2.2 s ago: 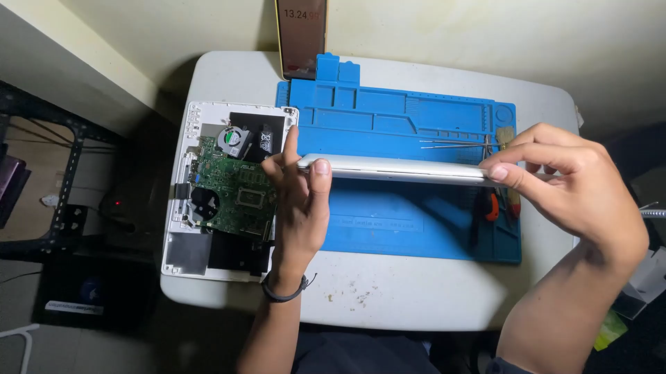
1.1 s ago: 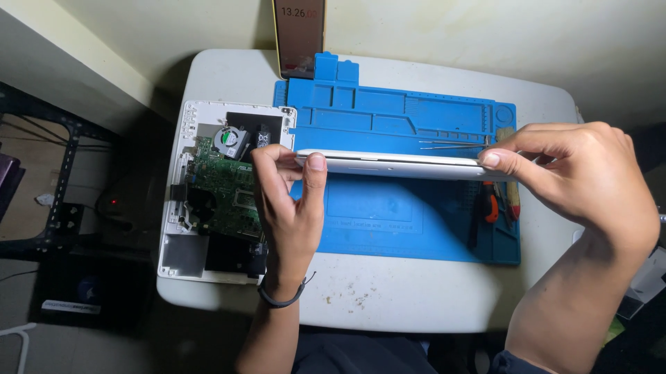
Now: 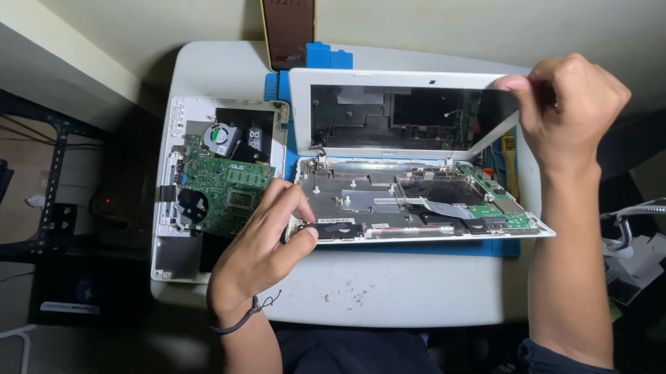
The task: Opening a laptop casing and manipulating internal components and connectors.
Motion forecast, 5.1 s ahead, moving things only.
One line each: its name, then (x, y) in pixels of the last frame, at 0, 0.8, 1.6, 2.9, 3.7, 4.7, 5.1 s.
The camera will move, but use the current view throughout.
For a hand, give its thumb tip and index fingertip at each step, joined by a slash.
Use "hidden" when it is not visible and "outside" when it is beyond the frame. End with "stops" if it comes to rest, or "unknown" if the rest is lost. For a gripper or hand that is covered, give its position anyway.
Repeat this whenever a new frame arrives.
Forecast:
white ASUS laptop: (395, 158) (399, 158) (396, 146) (390, 139) stops
left hand: (310, 234)/(305, 231) (318, 252)/(310, 241) (329, 222)/(333, 209) (343, 209)/(345, 163) (334, 165)/(316, 133) (332, 163)/(324, 140) (332, 156)/(323, 140)
right hand: (498, 84)/(540, 85) (481, 120)/(483, 122) (498, 124)/(501, 127) (475, 121)/(482, 128) (456, 147)/(468, 144) (455, 148)/(462, 147) (454, 150)/(462, 155)

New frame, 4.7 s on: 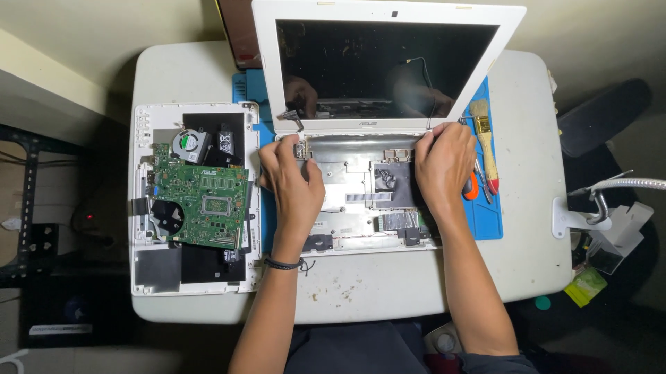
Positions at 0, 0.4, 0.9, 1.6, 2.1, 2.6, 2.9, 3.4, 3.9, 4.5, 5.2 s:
thin black antenna wire: (430, 89) (430, 89) (430, 89) (430, 89) (412, 95) (421, 105) (427, 112) (437, 124) (437, 119) (430, 117) hidden
left hand: (309, 162)/(298, 139) (308, 155)/(297, 139) (305, 140)/(294, 136) (301, 141)/(294, 140) (378, 140)/(375, 111) (408, 134)/(412, 125) (401, 133)/(405, 133) (408, 132)/(404, 135) (401, 127)/(400, 129) (393, 123)/(392, 126) (424, 135)/(424, 130)
right hand: (431, 136)/(438, 135) (431, 139)/(439, 143) (431, 136)/(438, 141) (428, 135)/(437, 139) (428, 137)/(433, 129) (428, 138)/(435, 135) (441, 141)/(443, 141) (470, 158)/(472, 152) (466, 155)/(471, 157) (449, 147)/(453, 146) (466, 156)/(473, 154)

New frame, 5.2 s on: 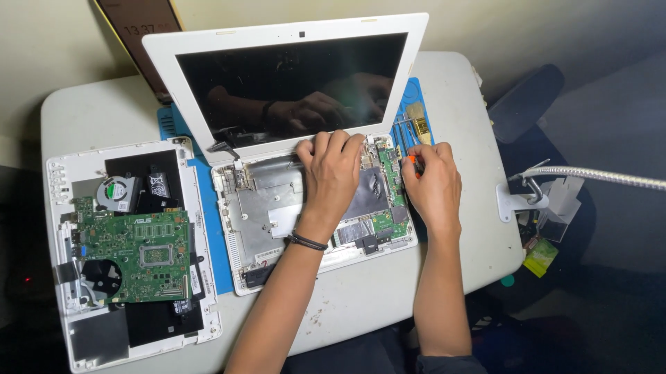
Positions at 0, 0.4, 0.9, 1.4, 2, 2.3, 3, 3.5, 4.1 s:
flat metal pry tool: (410, 121) (410, 121) (409, 121) (408, 122) (422, 131) (417, 145) (419, 117) stops
left hand: (362, 146)/(362, 142) (361, 147)/(361, 142) (365, 154)/(370, 142) (354, 144)/(356, 140) (348, 144)/(352, 141) (350, 146)/(353, 144) (351, 150)/(353, 146) (352, 152)/(353, 147) (353, 156)/(353, 148)
right hand: (408, 159)/(414, 156) (411, 162)/(414, 159) (415, 135)/(407, 123) (416, 122)/(413, 121) (454, 134)/(444, 135) (441, 151)/(432, 153) (437, 178)/(440, 181) (425, 155)/(425, 154) (412, 147)/(421, 145)

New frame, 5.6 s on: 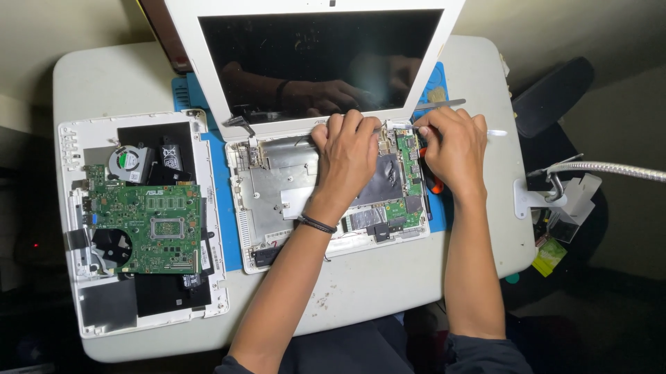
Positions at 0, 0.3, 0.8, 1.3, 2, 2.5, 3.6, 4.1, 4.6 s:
slim metal spudger: (456, 130) (454, 135) (449, 124) (399, 131) (429, 139) hidden hidden hidden hidden
small white hinge cover: (390, 125) (390, 125) (390, 125) (377, 127) (368, 136) (367, 138) (378, 127) (382, 128) (386, 136)
left hand: (376, 138)/(377, 130) (377, 137)/(382, 125) (380, 133)/(383, 126) (377, 134)/(377, 127) (362, 137)/(375, 123) (354, 133)/(369, 132) (379, 134)/(379, 125) (379, 132)/(384, 129) (386, 134)/(384, 137)
right hand: (421, 127)/(417, 132) (422, 130)/(418, 135) (414, 123)/(412, 127) (386, 125)/(382, 131) (408, 134)/(405, 141) (371, 155)/(376, 156) (378, 138)/(381, 123) (384, 134)/(384, 126) (387, 134)/(380, 128)

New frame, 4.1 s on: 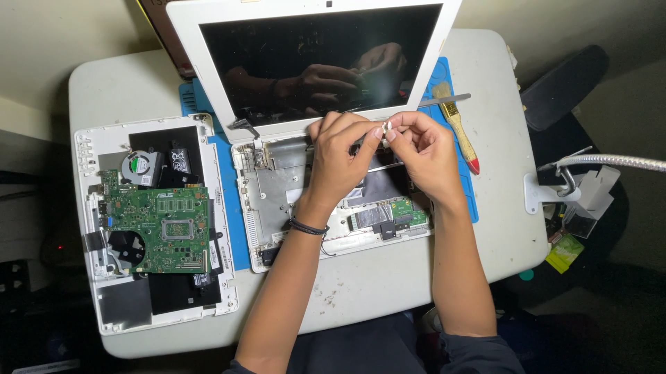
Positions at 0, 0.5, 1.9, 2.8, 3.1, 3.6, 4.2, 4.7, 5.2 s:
left hand: (382, 130)/(387, 127) (389, 132)/(387, 135) (381, 138)/(382, 140) (385, 141)/(392, 138) (386, 141)/(393, 136) (380, 136)/(387, 132) (380, 135)/(388, 134) (384, 141)/(389, 138) (378, 140)/(383, 139)
right hand: (388, 132)/(388, 124) (391, 132)/(384, 127) (396, 129)/(397, 124) (400, 131)/(396, 125) (402, 130)/(398, 116) (403, 127)/(396, 118) (398, 128)/(396, 118) stops

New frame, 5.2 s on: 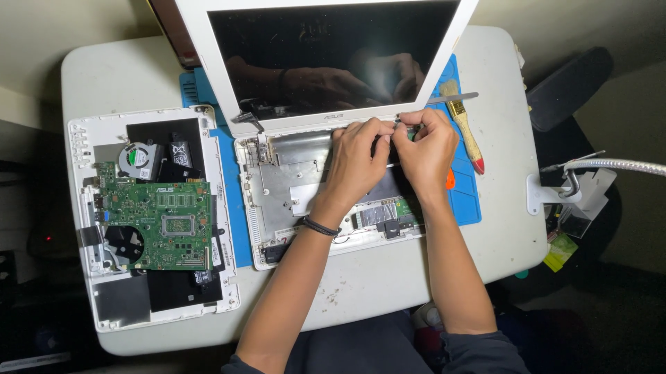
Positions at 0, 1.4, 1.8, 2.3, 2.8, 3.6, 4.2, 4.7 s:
left hand: (386, 138)/(391, 136) (388, 147)/(391, 146) (391, 146)/(392, 145) (393, 143)/(393, 147) (391, 149)/(391, 150) (388, 154)/(389, 153) (386, 154)/(389, 153) (381, 148)/(387, 145)

